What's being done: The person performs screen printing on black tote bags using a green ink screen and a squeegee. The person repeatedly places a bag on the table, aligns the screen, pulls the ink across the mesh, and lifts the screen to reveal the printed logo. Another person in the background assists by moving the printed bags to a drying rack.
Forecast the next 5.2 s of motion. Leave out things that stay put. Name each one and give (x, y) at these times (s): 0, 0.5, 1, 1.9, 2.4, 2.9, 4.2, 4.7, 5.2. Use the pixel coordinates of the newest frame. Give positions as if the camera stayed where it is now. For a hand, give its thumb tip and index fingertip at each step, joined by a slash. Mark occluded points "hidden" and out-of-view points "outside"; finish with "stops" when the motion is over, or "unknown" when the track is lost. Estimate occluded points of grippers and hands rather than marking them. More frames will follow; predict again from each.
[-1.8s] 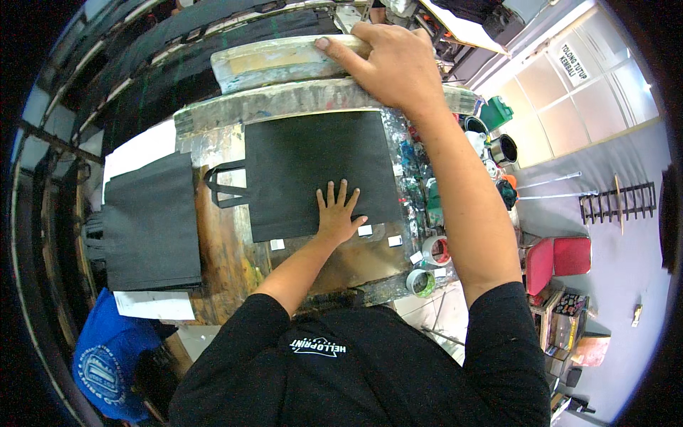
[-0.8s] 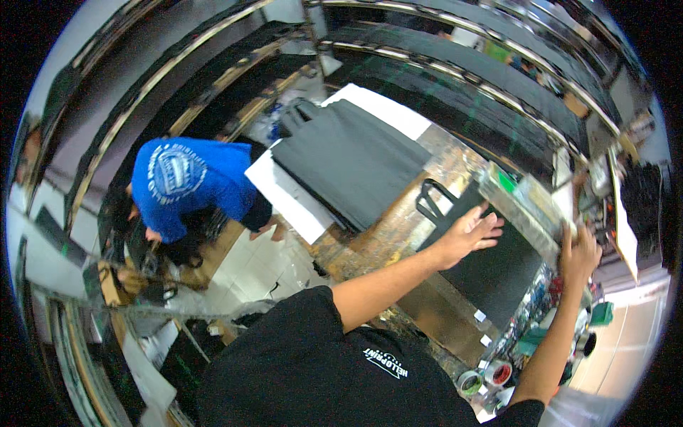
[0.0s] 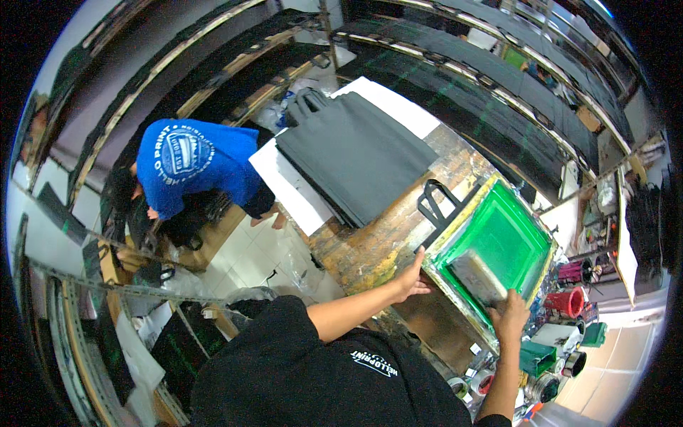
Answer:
wooden squeegee: (482, 281) (487, 261) (512, 211) (512, 216) (508, 221) (458, 292) (468, 296) (551, 228) (566, 209)
green-inked printing screen frame: (494, 254) (486, 256) (474, 260) (489, 258) (489, 258) (489, 258) (497, 259) (527, 245) (541, 230)
black tote bag: (439, 216) (439, 216) (439, 216) (439, 216) (439, 216) (439, 216) (439, 216) (439, 216) (485, 262)
left hand: (420, 247)/(418, 261) (413, 246)/(414, 262) (402, 249)/(392, 269) (504, 213)/(497, 197) (500, 218)/(492, 202) (446, 287)/(443, 270) (418, 276)/(420, 246) (481, 216)/(468, 177) (419, 260)/(412, 239)
right hand: (491, 314)/(508, 294) (496, 286)/(507, 269) (518, 232)/(528, 216) (522, 234)/(525, 223) (521, 242)/(525, 233) (475, 311)/(478, 304) (480, 319)/(489, 304) (556, 241)/(572, 249) (574, 218)/(588, 229)

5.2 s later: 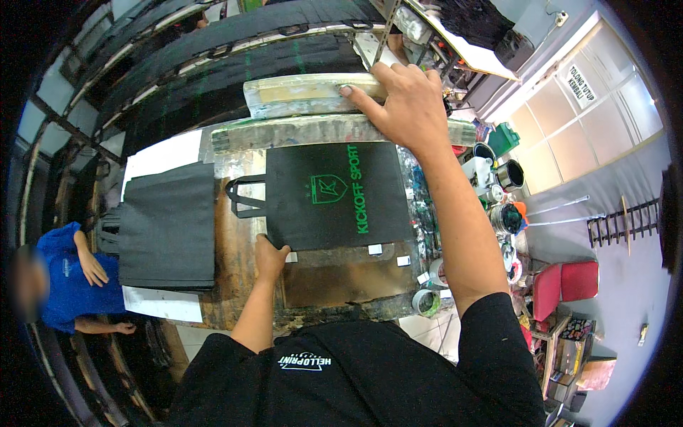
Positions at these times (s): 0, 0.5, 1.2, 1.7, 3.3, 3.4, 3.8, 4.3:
wooden squeegee: (331, 95) (333, 94) (317, 106) (334, 107) (325, 101) (327, 102) (326, 96) (323, 91)
black tote bag: (335, 195) (331, 193) (191, 281) (83, 361) (83, 361) (83, 361) (83, 361) hidden
black tote bag: (168, 226) (168, 226) (168, 226) (168, 226) (228, 214) (233, 213) (243, 210) (243, 217)
left hand: (287, 248)/(266, 238) (270, 200)/(264, 194) (130, 296)/(120, 302) (296, 283)/(284, 272) (288, 221)/(287, 222) (290, 221)/(290, 223) (302, 212)/(301, 213) (264, 219)/(253, 217)
right hand: (347, 94)/(381, 84) (351, 93)/(385, 89) (351, 108)/(383, 102) (356, 110)/(382, 98) (353, 98)/(383, 95) (353, 99)/(384, 96) (353, 93)/(382, 86) (357, 88)/(387, 84)

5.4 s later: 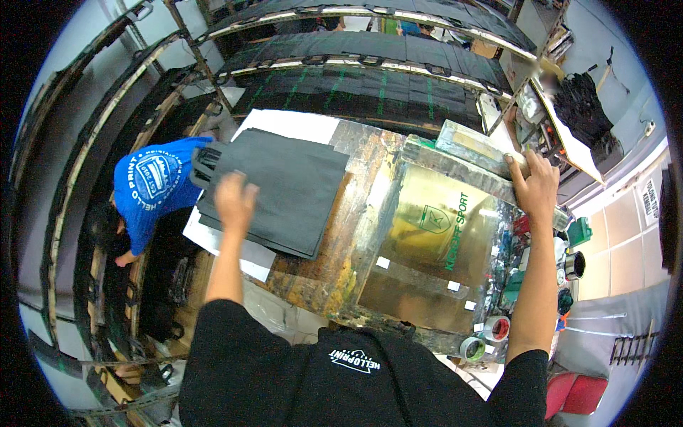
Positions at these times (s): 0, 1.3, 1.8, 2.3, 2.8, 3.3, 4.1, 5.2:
wooden squeegee: (482, 151) (484, 146) (484, 150) (486, 150) (484, 151) (482, 147) (437, 248) (439, 169)
green-inked printing screen frame: (477, 176) (479, 174) (477, 178) (475, 177) (476, 178) (474, 174) (437, 221) (427, 230)
black tote bag: (283, 192) (275, 178) (393, 214) (414, 222) (433, 232) (435, 227) (363, 193) (363, 193)
left hand: (255, 188)/(241, 176) (308, 190)/(300, 191) (452, 245)/(442, 242) (421, 294)/(428, 256) (434, 308)/(445, 269) (446, 295)/(444, 255) (360, 252)/(373, 261) (353, 259)/(363, 280)
right hand: (509, 160)/(525, 159) (506, 156)/(523, 162) (503, 156)/(521, 163) (500, 153)/(517, 152) (499, 152)/(517, 152) (500, 153)/(517, 157) (455, 266)/(465, 244) (456, 184)/(460, 164)

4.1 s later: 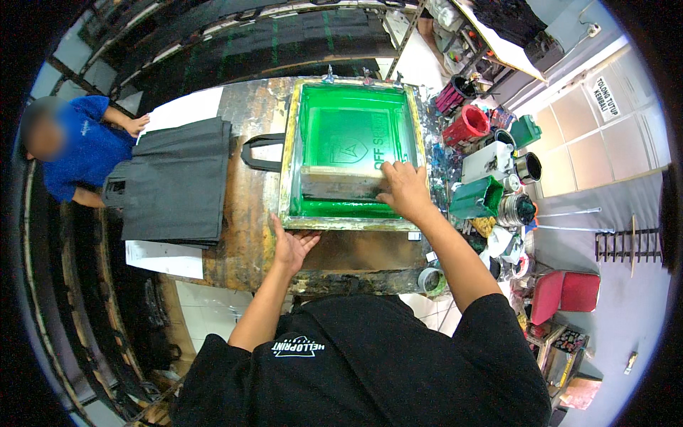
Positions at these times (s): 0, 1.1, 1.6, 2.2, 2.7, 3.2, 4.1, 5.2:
wooden squeegee: (354, 184) (343, 97) (344, 102) (346, 102) (347, 179) (349, 212) (353, 183) (360, 38)
green-inked printing screen frame: (352, 153) (350, 164) (355, 153) (355, 153) (355, 153) (355, 153) (359, 140) (365, 76)
black tote bag: (264, 153) (264, 153) (264, 153) (264, 153) (264, 153) (264, 153) (264, 153) (347, 151)
left hand: (271, 214)/(296, 217) (270, 223)/(295, 238) (326, 122)/(307, 113) (335, 108)/(318, 102) (335, 187)/(319, 180) (326, 229)/(307, 198) (297, 204)/(268, 178) (271, 153)/(266, 152)
right hand: (383, 197)/(385, 171) (366, 107)/(366, 85) (371, 104)/(367, 95) (371, 107)/(367, 99) (375, 182)/(372, 175) (376, 217)/(368, 202) (387, 193)/(391, 170) (381, 35)/(409, 33)

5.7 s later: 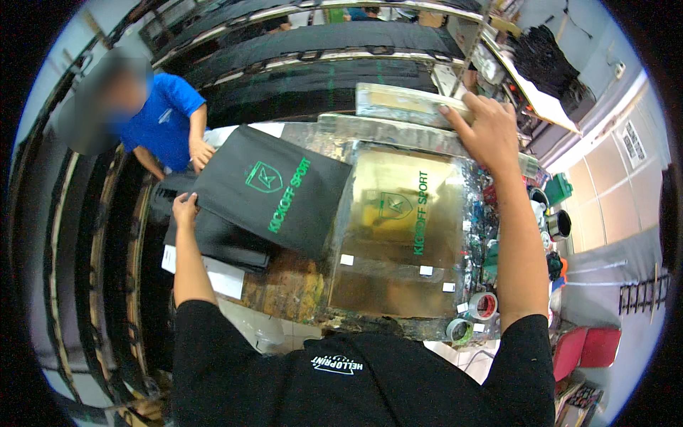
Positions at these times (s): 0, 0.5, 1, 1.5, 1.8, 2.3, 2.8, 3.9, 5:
wooden squeegee: (418, 106) (428, 120) (428, 121) (423, 117) (427, 113) (429, 113) (430, 111) (405, 232) (409, 150)
green-inked printing screen frame: (425, 137) (440, 146) (439, 145) (431, 148) (434, 144) (425, 146) (425, 143) (408, 205) (407, 210)
black tote bag: (274, 188) (198, 164) (198, 164) (198, 164) (198, 164) (198, 164) (198, 164) hidden hidden
black tote bag: (219, 237) (219, 237) (223, 215) (228, 199) (309, 197) (390, 207) (412, 210) (325, 192) (325, 192)
left hand: (194, 192)/(188, 192) (287, 245)/(268, 243) (293, 230)/(275, 221) (267, 213)/(267, 215) (364, 214)/(360, 217) (394, 287)/(393, 250) (422, 292)/(422, 252) (322, 247)/(350, 253) (323, 257)/(337, 271)
right hand: (443, 110)/(467, 110) (459, 128)/(480, 123) (462, 127)/(479, 123) (450, 123)/(474, 126) (453, 115)/(478, 117) (446, 112)/(471, 114) (446, 108)/(470, 110) (433, 247)/(433, 225) (432, 162)/(431, 142)

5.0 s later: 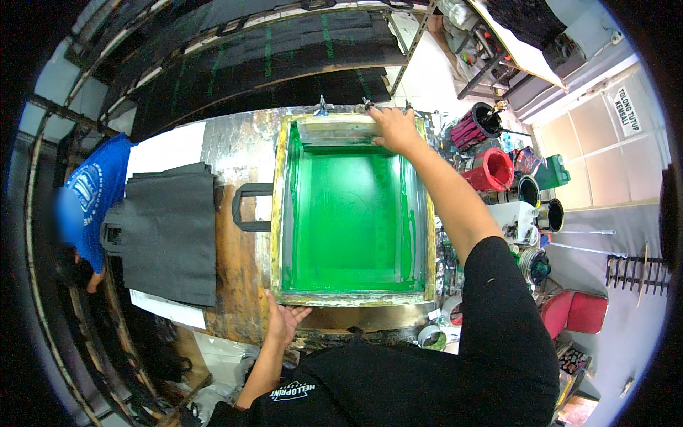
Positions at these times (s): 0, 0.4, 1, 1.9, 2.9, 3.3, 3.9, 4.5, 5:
wooden squeegee: (346, 130) (347, 136) (348, 142) (350, 249) (350, 285) (353, 250) (355, 133) (361, 129) (336, 146)
green-inked printing screen frame: (353, 208) (353, 208) (353, 208) (353, 208) (354, 210) (356, 206) (364, 159) (372, 154) (356, 164)
black tote bag: (252, 207) (252, 207) (252, 207) (252, 207) (252, 207) (252, 207) (355, 207) (325, 213) (196, 232)
left hand: (264, 290)/(287, 288) (294, 282)/(296, 307) (338, 150)/(318, 143) (340, 258)/(320, 251) (296, 293)/(274, 271) (268, 270)/(231, 237) (291, 261)/(267, 252) (236, 226)/(229, 214) (119, 262)/(106, 264)
right hand: (379, 140)/(375, 116) (384, 147)/(380, 126) (378, 148)/(372, 136) (382, 250)/(377, 243) (376, 295)/(370, 282) (392, 261)/(406, 233) (391, 140)/(436, 112) (396, 138)/(447, 114) (388, 161)/(432, 134)

